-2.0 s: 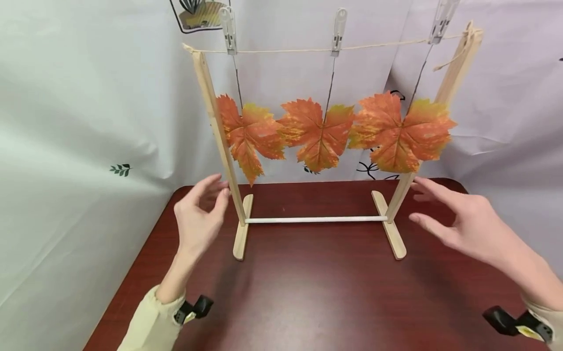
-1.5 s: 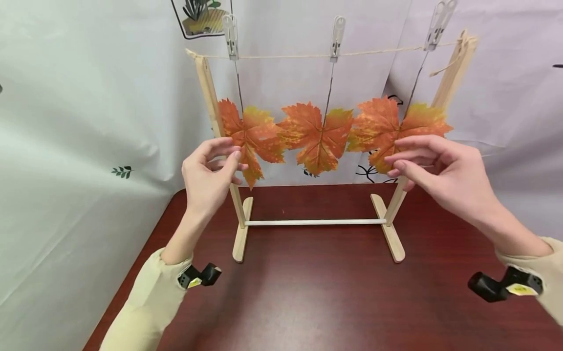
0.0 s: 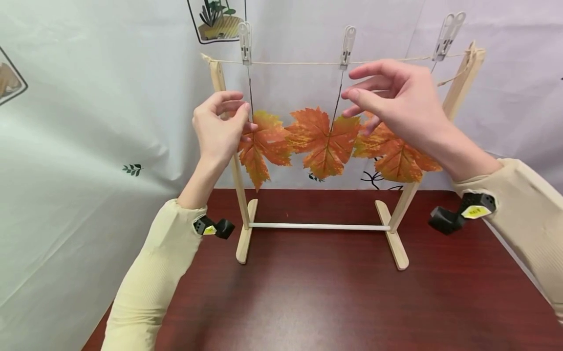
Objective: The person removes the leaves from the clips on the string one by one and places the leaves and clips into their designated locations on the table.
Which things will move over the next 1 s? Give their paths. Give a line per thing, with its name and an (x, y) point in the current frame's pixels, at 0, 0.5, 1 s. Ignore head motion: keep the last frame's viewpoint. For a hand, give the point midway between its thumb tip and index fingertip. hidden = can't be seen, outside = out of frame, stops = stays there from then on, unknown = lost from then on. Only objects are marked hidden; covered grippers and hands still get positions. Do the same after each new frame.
right hand: (345, 84) (317, 65) (289, 47)

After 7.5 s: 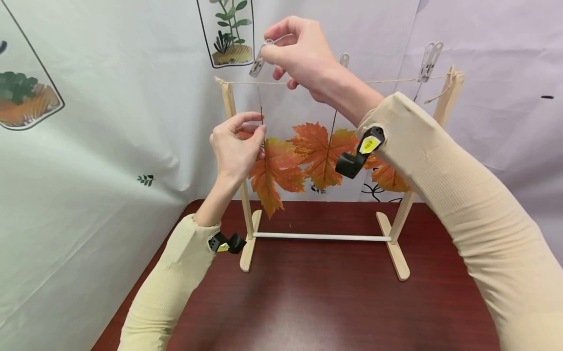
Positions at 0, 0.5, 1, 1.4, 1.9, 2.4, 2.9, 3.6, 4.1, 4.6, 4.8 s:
orange maple leaf: (270, 169) (267, 172) (265, 176) (264, 182) (261, 191) (259, 198) (255, 206) (249, 215) (247, 224) (245, 231) (243, 235)
white plastic clothespin: (260, 60) (260, 60) (267, 66) (273, 73) (281, 84) (289, 93) (300, 103) (314, 117) (326, 132) (336, 147) (342, 152)
left hand: (260, 118) (257, 120) (253, 126) (252, 133) (250, 142) (249, 150) (248, 158) (244, 166) (246, 174) (247, 182) (247, 185)
right hand: (260, 41) (266, 47) (275, 56) (282, 67) (291, 81) (299, 91) (310, 100) (324, 116) (336, 132) (347, 148) (353, 153)

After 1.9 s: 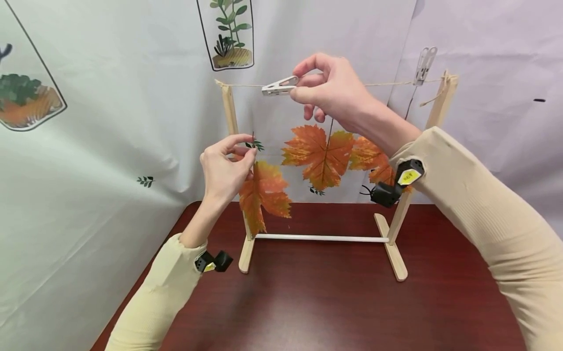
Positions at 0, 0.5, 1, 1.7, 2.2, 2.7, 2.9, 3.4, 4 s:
orange maple leaf: (260, 191) (258, 198) (254, 206) (248, 215) (246, 224) (244, 231) (242, 235) (237, 242) (234, 252)
white plastic clothespin: (280, 87) (288, 96) (298, 106) (311, 119) (324, 133) (334, 149) (340, 154) (358, 163) (368, 181)
left hand: (250, 143) (248, 151) (247, 159) (244, 167) (246, 175) (246, 182) (247, 186) (246, 193) (244, 202)
right hand: (289, 83) (297, 94) (307, 103) (322, 118) (333, 133) (344, 149) (350, 154) (369, 167) (380, 186)

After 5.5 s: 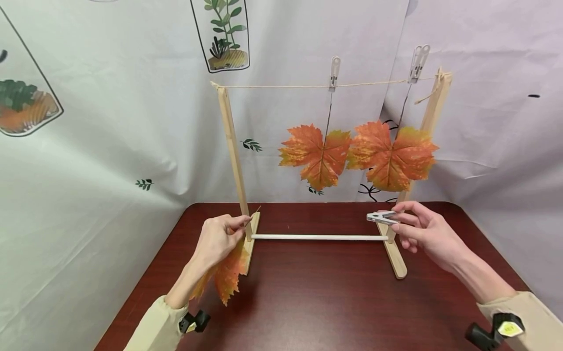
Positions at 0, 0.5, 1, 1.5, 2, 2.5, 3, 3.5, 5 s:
orange maple leaf: (224, 273) (224, 278) (222, 284) (223, 289) (222, 294) (222, 299) (220, 302) stops
white plastic clothespin: (382, 217) (384, 226) (385, 235) (384, 245) (384, 252) (383, 257) (381, 262) (381, 267) (379, 278)
left hand: (241, 227) (243, 232) (243, 238) (243, 245) (243, 253) (243, 258) (244, 263) (245, 268) (249, 275)
right hand: (393, 221) (395, 231) (396, 240) (395, 250) (394, 258) (393, 262) (393, 267) (391, 273) (387, 283)

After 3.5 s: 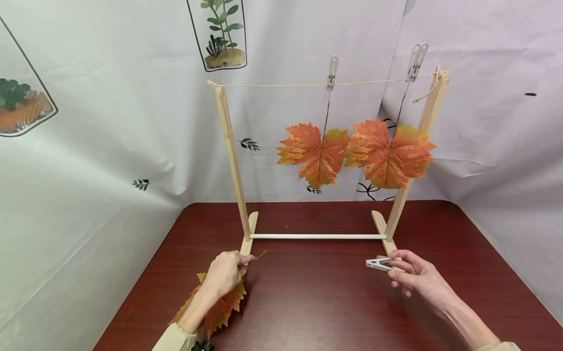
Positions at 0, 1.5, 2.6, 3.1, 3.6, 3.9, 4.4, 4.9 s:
white plastic clothespin: (379, 263) (377, 275) (376, 282) (375, 285) stops
left hand: (244, 267) (249, 273) (251, 278) (252, 279) stops
right hand: (389, 269) (385, 280) (384, 287) stops

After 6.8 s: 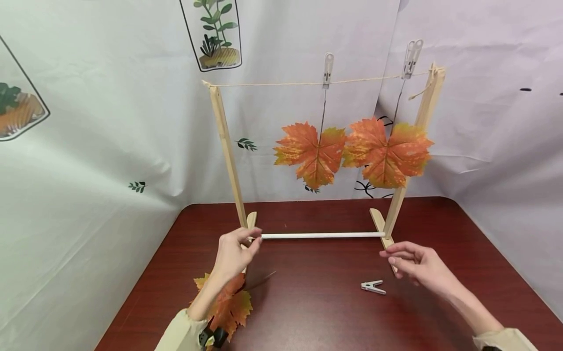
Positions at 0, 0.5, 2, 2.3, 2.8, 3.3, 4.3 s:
left hand: (258, 239) (279, 197) (306, 133) (307, 128) (311, 119) (312, 113) (319, 111)
right hand: (387, 259) (385, 215) (374, 114) (371, 105) (363, 83) (350, 63) (332, 56)

